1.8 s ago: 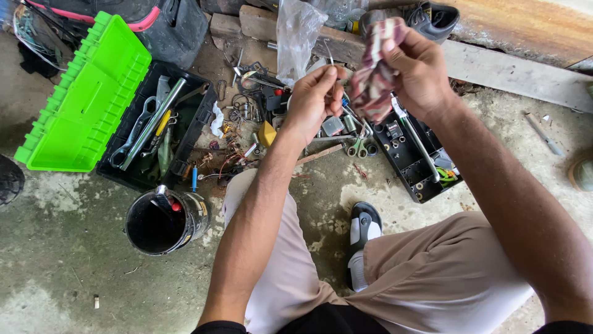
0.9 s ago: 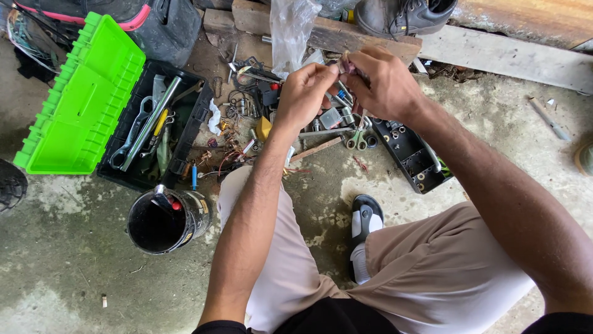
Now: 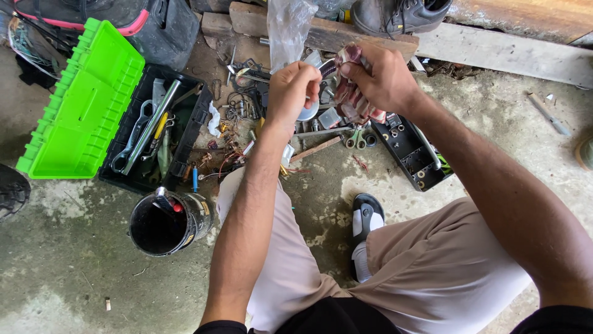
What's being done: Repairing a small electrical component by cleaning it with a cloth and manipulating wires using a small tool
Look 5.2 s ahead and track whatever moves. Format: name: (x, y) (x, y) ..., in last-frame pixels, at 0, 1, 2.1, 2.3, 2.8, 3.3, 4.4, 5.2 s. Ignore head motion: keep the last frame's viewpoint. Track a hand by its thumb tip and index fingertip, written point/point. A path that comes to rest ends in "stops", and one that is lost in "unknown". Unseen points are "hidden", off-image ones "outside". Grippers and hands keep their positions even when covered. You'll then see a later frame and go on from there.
red and white patterned cloth: (355, 88) (357, 89) (392, 78) (401, 86) (416, 127) (386, 112) (362, 77) (364, 81)
thin metal wire ring: (326, 65) (343, 56) (378, 59) hidden hidden hidden hidden hidden
left hand: (318, 78)/(318, 83) (333, 72)/(336, 68) (367, 71)/(367, 75) (383, 83)/(378, 86) (385, 84)/(384, 90) (363, 66)/(357, 86) (347, 68)/(343, 76) (350, 69)/(340, 80)
right hand: (345, 65)/(351, 68) (356, 52)/(359, 59) (414, 33)/(407, 45) (401, 55)/(392, 63) (399, 71)/(398, 81) (370, 59)/(376, 72) (360, 68)/(363, 59) (357, 62)/(372, 72)

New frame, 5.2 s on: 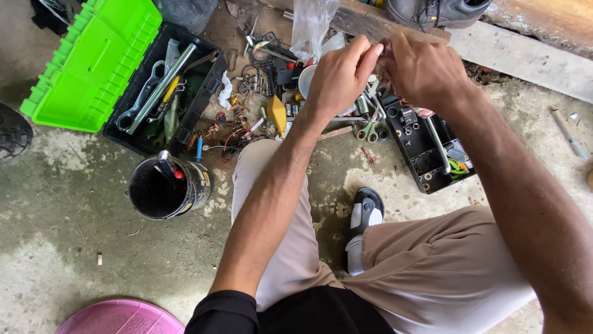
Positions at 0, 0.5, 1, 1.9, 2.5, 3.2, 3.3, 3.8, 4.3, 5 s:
red and white patterned cloth: (389, 67) (382, 80) (388, 67) (402, 38) (386, 28) (397, 63) (400, 64) (394, 66) (390, 64) (391, 75)
thin metal wire ring: hidden (372, 36) (375, 36) (380, 37) (362, 72) (387, 58) (392, 56) (384, 56) (381, 48) hidden
left hand: (378, 51)/(364, 62) (358, 27)/(357, 53) (380, 50)/(386, 50) (371, 40)/(381, 55) (385, 49)/(383, 75) (366, 35)/(359, 77) (374, 55)/(364, 84) (363, 52)/(367, 80) (367, 47)/(379, 72) (364, 43)/(369, 64)
right hand: (385, 45)/(400, 59) (388, 33)/(391, 52) (397, 19)/(390, 32) (409, 19)/(408, 15) (386, 38)/(379, 39) (406, 23)/(404, 44) (411, 18)/(414, 39) (399, 26)/(411, 46) (393, 27)/(384, 44) (395, 54)/(391, 57)

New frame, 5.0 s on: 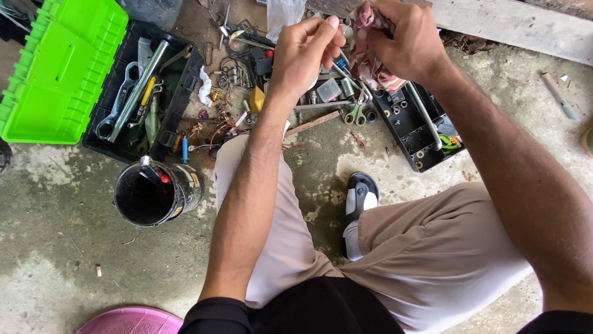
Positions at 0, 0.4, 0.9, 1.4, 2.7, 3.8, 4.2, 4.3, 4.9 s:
red and white patterned cloth: (369, 54) (365, 52) (361, 71) (370, 64) (377, 55) (371, 84) (381, 84) (385, 83) (406, 103)
left hand: (335, 22)/(344, 44) (346, 28)/(348, 49) (354, 34)/(365, 48) (361, 42)/(368, 58) (352, 45)/(356, 59) (364, 43)/(356, 58) (370, 57)/(354, 69) (372, 61)/(356, 72) (336, 38)/(315, 59)
right hand: (371, 31)/(367, 34) (364, 24)/(372, 28) (358, 12)/(362, 31) (355, 27)/(373, 33) (382, 6)/(403, 14) (367, 16)/(374, 24) (363, 28)/(364, 24) (363, 27)/(363, 28) (381, 84)/(379, 88)

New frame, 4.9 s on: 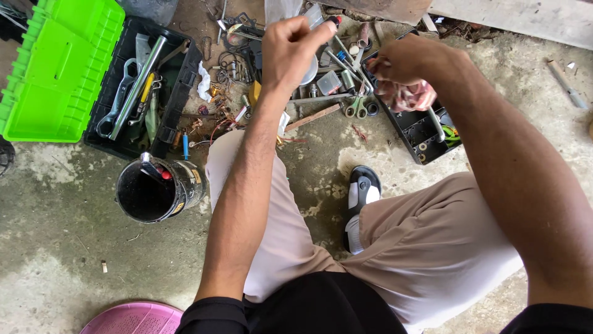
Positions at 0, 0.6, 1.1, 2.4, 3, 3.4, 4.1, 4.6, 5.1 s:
red and white patterned cloth: (406, 93) (362, 82) (357, 82) (349, 84) (338, 75) (294, 80) (295, 62) (295, 55) (300, 63)
thin metal wire ring: hidden hidden hidden hidden (240, 20) (252, 19) hidden hidden (263, 26)
left hand: (331, 26)/(310, 49) (259, 19)/(236, 42) (242, 7)/(224, 38) (249, 22)/(236, 13) (254, 26)/(233, 7) (270, 16)/(258, 13) (253, 13)/(265, 10) (260, 18)/(263, 13) (252, 23)/(252, 34)
right hand: (380, 73)/(378, 78) (340, 70)/(342, 68) (338, 70)/(336, 63) (328, 74)/(330, 68) (299, 51)/(289, 37) (263, 45)/(283, 50) (278, 11)/(288, 29) (271, 10)/(285, 15) (273, 32)/(284, 38)

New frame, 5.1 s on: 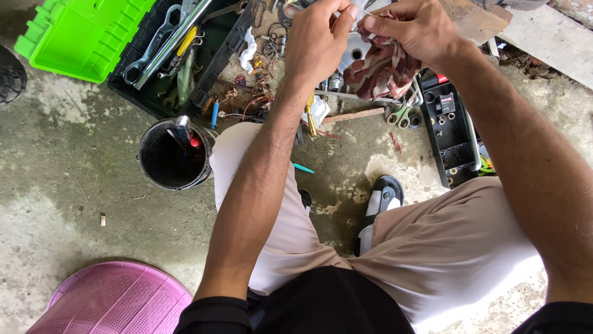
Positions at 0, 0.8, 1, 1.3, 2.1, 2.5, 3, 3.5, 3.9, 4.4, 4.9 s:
red and white patterned cloth: (382, 63) (372, 62) (369, 66) (362, 70) (354, 79) (356, 76) (352, 65) (345, 66) (346, 64) (337, 64) (329, 67)
thin metal wire ring: (359, 13) (345, 15) (336, 22) (324, 24) hidden hidden (314, 30) (302, 30) (293, 25) (294, 27) (283, 53)
left hand: (353, 8)/(347, 20) (332, 13)/(327, 15) (329, 15)/(323, 15) (328, 19)/(321, 15) (335, 30)/(316, 34) (323, 32)/(314, 34) (312, 38)/(305, 23) (294, 33)/(287, 40) (293, 39)/(286, 44) (289, 36)/(284, 44) (278, 45)/(271, 47)
right hand: (364, 23)/(373, 32) (355, 21)/(364, 29) (346, 33)/(351, 32) (336, 46)/(338, 37) (328, 63)/(321, 51) (329, 54)/(326, 45) (328, 34)/(328, 32) (320, 39)/(319, 34) (319, 36)/(319, 30) (310, 40)/(308, 34) (298, 44)/(299, 39)

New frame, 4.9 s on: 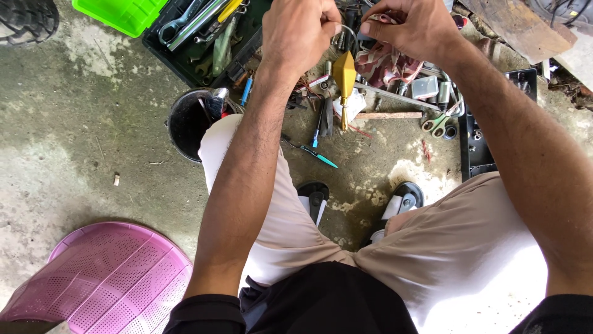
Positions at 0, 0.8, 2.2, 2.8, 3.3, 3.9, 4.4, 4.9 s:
red and white patterned cloth: (389, 61) (369, 69) (340, 70) (363, 36) (445, 32) (551, 119) (550, 183) (533, 148)
left hand: (340, 28)/(333, 29) (254, 59)/(260, 66) (226, 95)/(225, 71) (360, 75)/(347, 23) (445, 54)/(447, 4) (569, 108)/(585, 93) (592, 190)/(561, 167) (538, 135)/(549, 111)
right hand: (361, 30)/(364, 25) (332, 46)/(335, 37) (308, 52)/(309, 44) (370, 1)/(382, 1) (453, 42)/(464, 17) (583, 104)/(586, 102) (562, 172)/(577, 172) (552, 146)/(568, 139)

